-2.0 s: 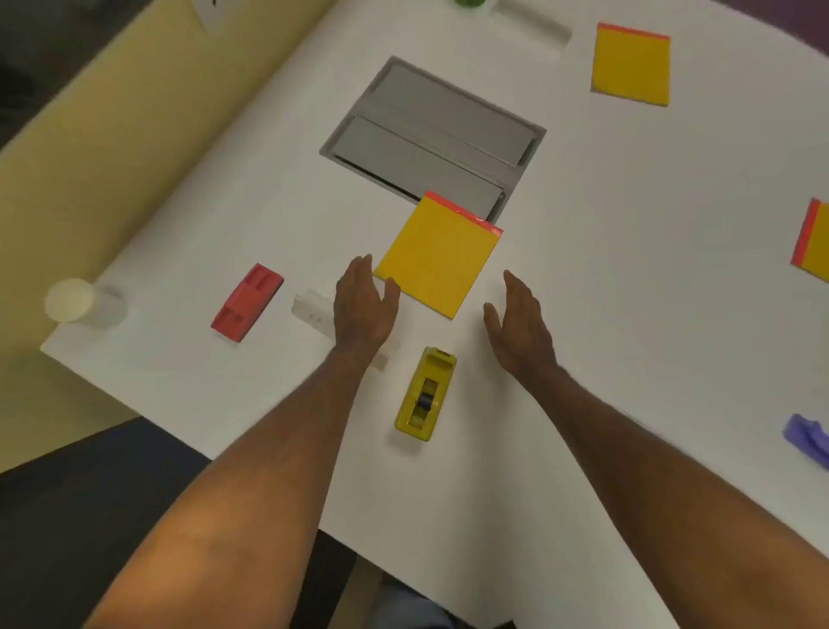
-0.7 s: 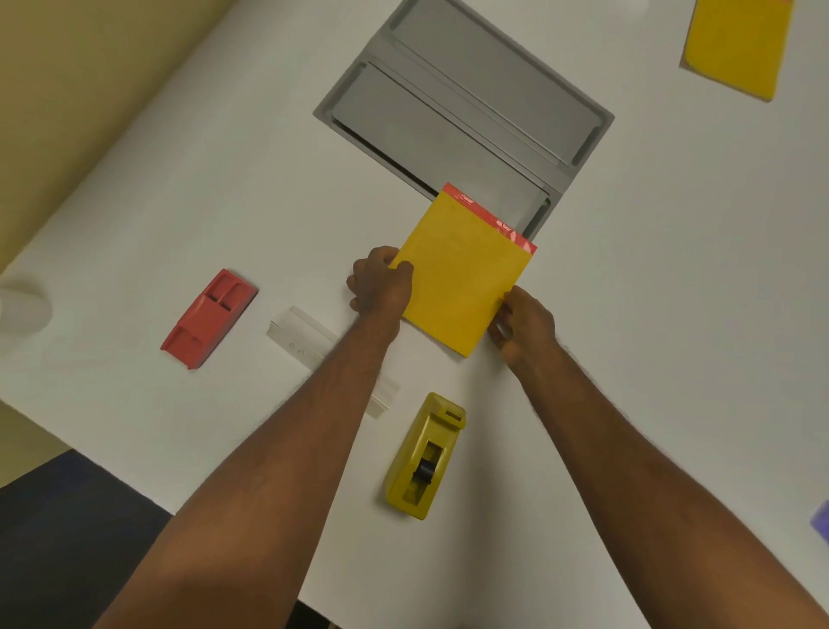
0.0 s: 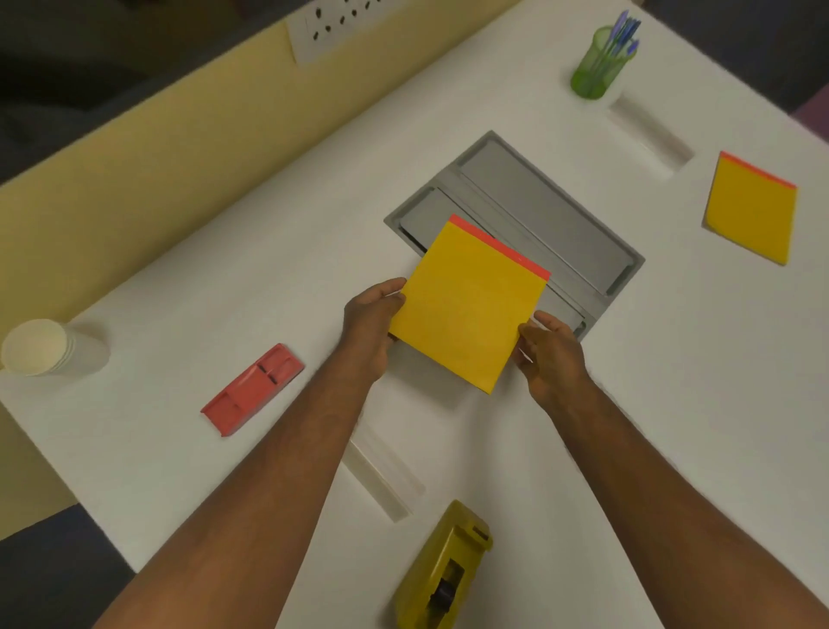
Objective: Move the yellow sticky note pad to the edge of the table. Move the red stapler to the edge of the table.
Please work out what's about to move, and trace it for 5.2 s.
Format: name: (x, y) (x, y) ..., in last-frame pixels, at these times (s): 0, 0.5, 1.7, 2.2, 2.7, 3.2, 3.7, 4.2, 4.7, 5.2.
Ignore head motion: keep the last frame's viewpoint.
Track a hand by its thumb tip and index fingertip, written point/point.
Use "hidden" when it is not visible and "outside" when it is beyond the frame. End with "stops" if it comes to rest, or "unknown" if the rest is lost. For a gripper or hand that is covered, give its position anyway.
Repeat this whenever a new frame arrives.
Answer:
yellow notepad with red strip: (468, 303) (430, 177) (390, 146) (391, 142) (386, 150) stops
red stapler: (253, 389) (253, 389) (253, 389) (253, 389) (253, 389) (253, 389) (253, 389) (252, 385) (287, 330) (325, 239)
left hand: (398, 298)/(403, 283) (375, 211)/(376, 197) (360, 179)/(341, 163) (370, 183)/(349, 164) (377, 197)/(358, 175) (330, 274)/(326, 255) (199, 383)/(200, 362) (216, 426)/(212, 409) (239, 349)/(242, 326) (283, 225)/(286, 208)
right hand: (523, 333)/(530, 316) (477, 209)/(477, 192) (418, 181)/(429, 159) (416, 184)/(432, 159) (419, 203)/(428, 174) (398, 321)/(398, 295) (296, 365)/(303, 338) (284, 366)/(284, 351) (333, 333)/(330, 309) (356, 269)/(361, 250)

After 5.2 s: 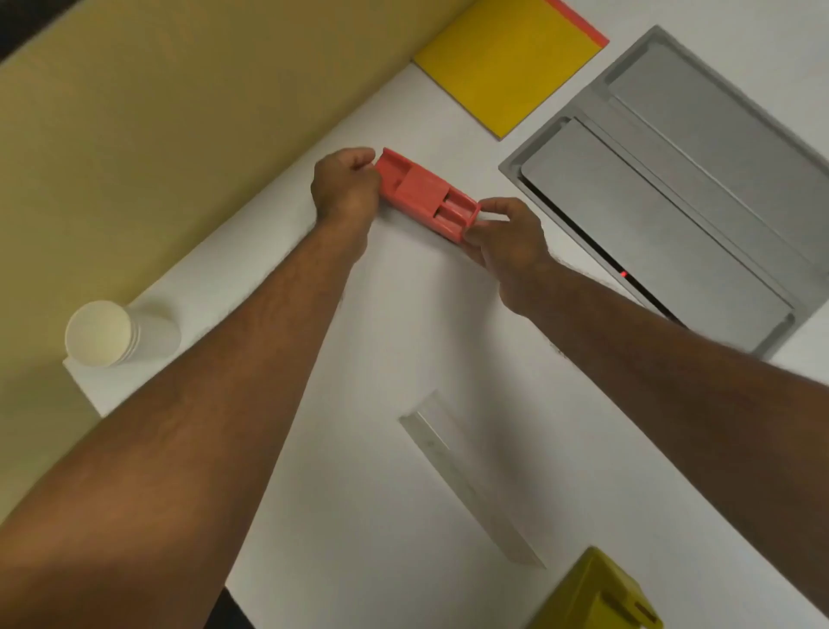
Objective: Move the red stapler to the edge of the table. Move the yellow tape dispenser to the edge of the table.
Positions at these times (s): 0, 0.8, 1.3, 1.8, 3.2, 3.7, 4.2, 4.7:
red stapler: (425, 196) (423, 131) stops
yellow tape dispenser: (598, 597) (598, 597) (598, 597) (598, 597) outside (490, 434) (400, 241) (384, 174)
left hand: (371, 178)/(373, 154) (387, 109)/(376, 91) (390, 232)/(385, 212) (434, 505)/(426, 469) outside (431, 442)/(436, 430) (348, 202)/(343, 204) (353, 136)/(346, 145)
right hand: (467, 238)/(476, 212) (464, 171)/(479, 151) (552, 292)/(550, 276) (646, 517)/(647, 490) outside (572, 493)/(585, 438) (433, 267)/(464, 252) (414, 207)/(428, 197)

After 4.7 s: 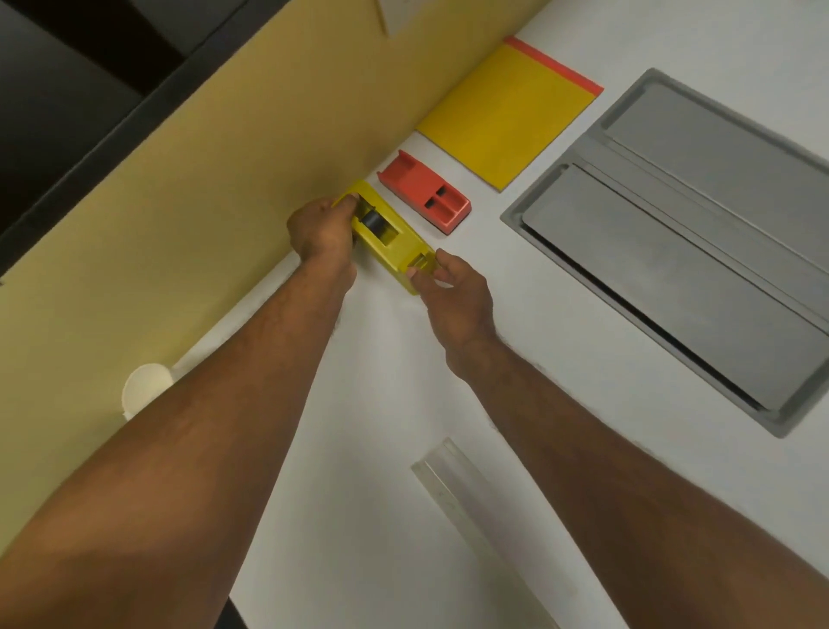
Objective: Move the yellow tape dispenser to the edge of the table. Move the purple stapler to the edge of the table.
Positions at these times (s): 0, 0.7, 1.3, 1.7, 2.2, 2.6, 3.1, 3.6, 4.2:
left hand: (360, 204)/(352, 213) (348, 193)/(343, 206) (423, 307)/(400, 299) (720, 566)/(672, 515) outside outside outside outside outside
right hand: (413, 265)/(429, 253) (411, 262)/(429, 242) (613, 409)/(610, 382) outside outside outside outside outside outside

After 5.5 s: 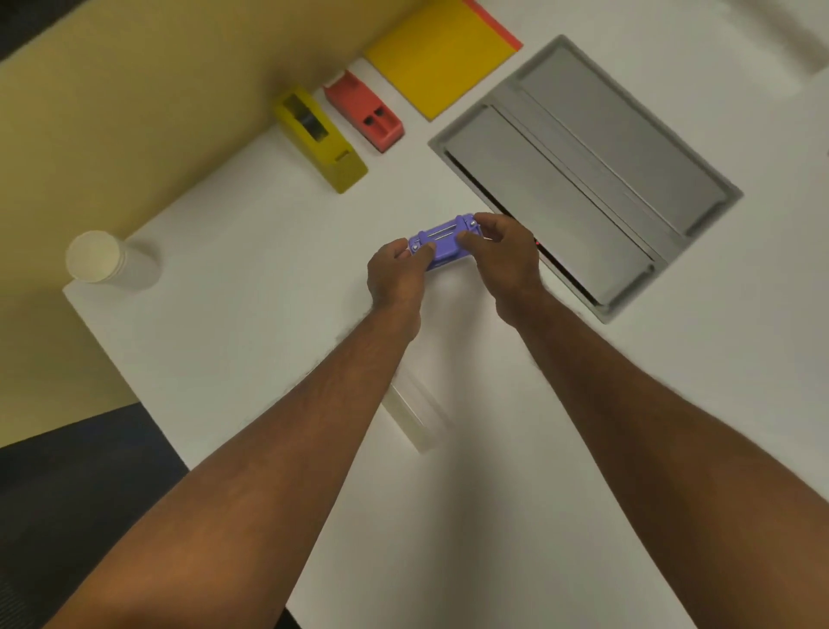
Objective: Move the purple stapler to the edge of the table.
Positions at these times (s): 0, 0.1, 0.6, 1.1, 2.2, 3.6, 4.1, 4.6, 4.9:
purple stapler: (444, 241) (420, 220) (383, 176) (384, 172) (422, 392) hidden hidden hidden hidden
left hand: (428, 246)/(426, 252) (408, 229)/(405, 236) (379, 189)/(371, 196) (379, 190)/(359, 199) outside outside outside outside outside
right hand: (462, 233)/(473, 219) (437, 214)/(446, 200) (405, 170)/(408, 163) (414, 180)/(423, 161) outside outside outside outside outside

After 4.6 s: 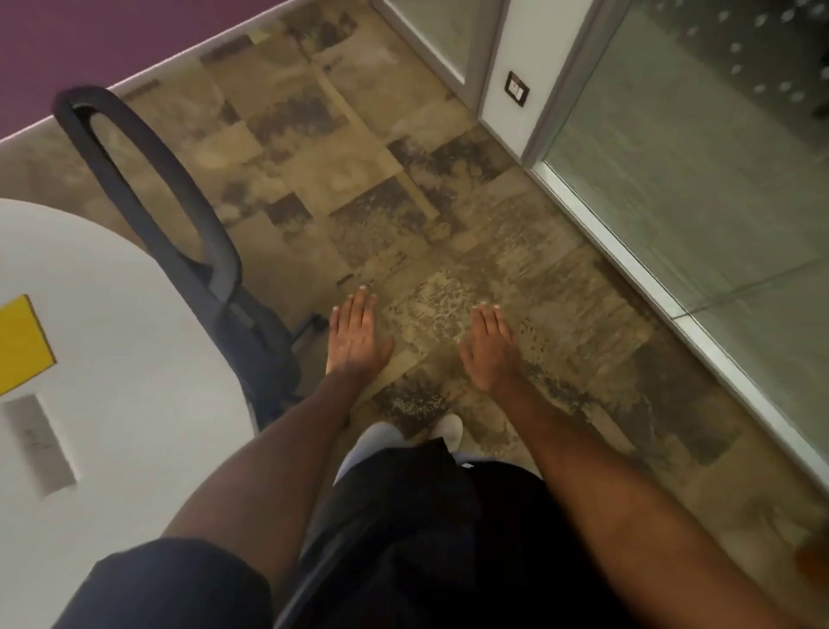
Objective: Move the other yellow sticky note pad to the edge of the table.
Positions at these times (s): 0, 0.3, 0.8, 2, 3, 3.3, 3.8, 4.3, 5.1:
yellow notepad with red strip: (21, 344) (21, 344) (21, 344) (21, 344) (21, 344) (21, 344) (21, 344) outside outside
left hand: (389, 334)/(368, 297) (386, 254)/(361, 224) (317, 112)/(288, 93) (18, 60)/outside outside outside outside/(3, 316) outside/(31, 322) outside
right hand: (465, 336)/(480, 307) (455, 245)/(464, 216) (376, 88)/(383, 64) (44, 9)/outside outside outside outside outside outside

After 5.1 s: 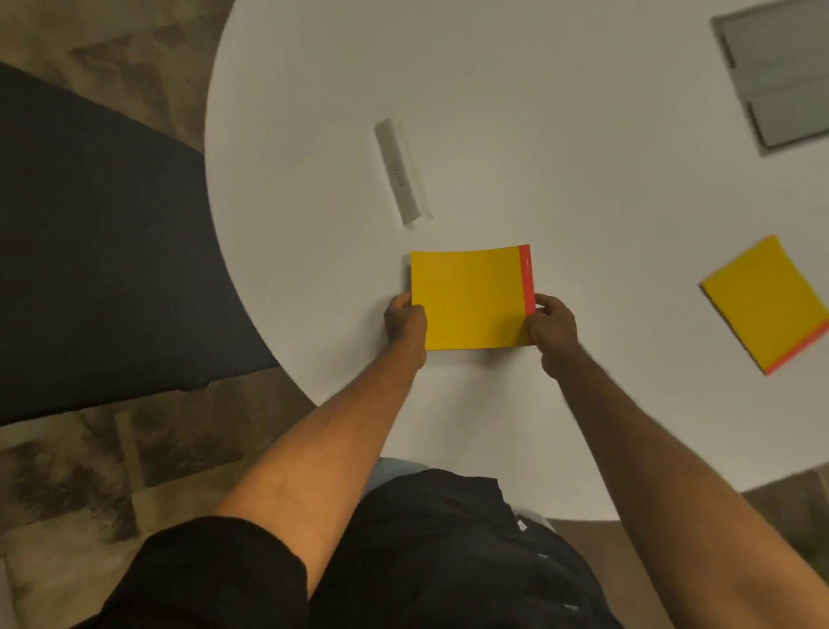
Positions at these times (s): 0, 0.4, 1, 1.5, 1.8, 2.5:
yellow notepad with red strip: (471, 298) (556, 342) (715, 406) outside outside outside
left hand: (416, 318)/(419, 298) (502, 342)/(503, 322) (671, 411)/(664, 383) (801, 395)/(791, 366) outside outside
right hand: (535, 320)/(533, 300) (624, 388)/(621, 368) (809, 466)/(799, 456) outside outside outside

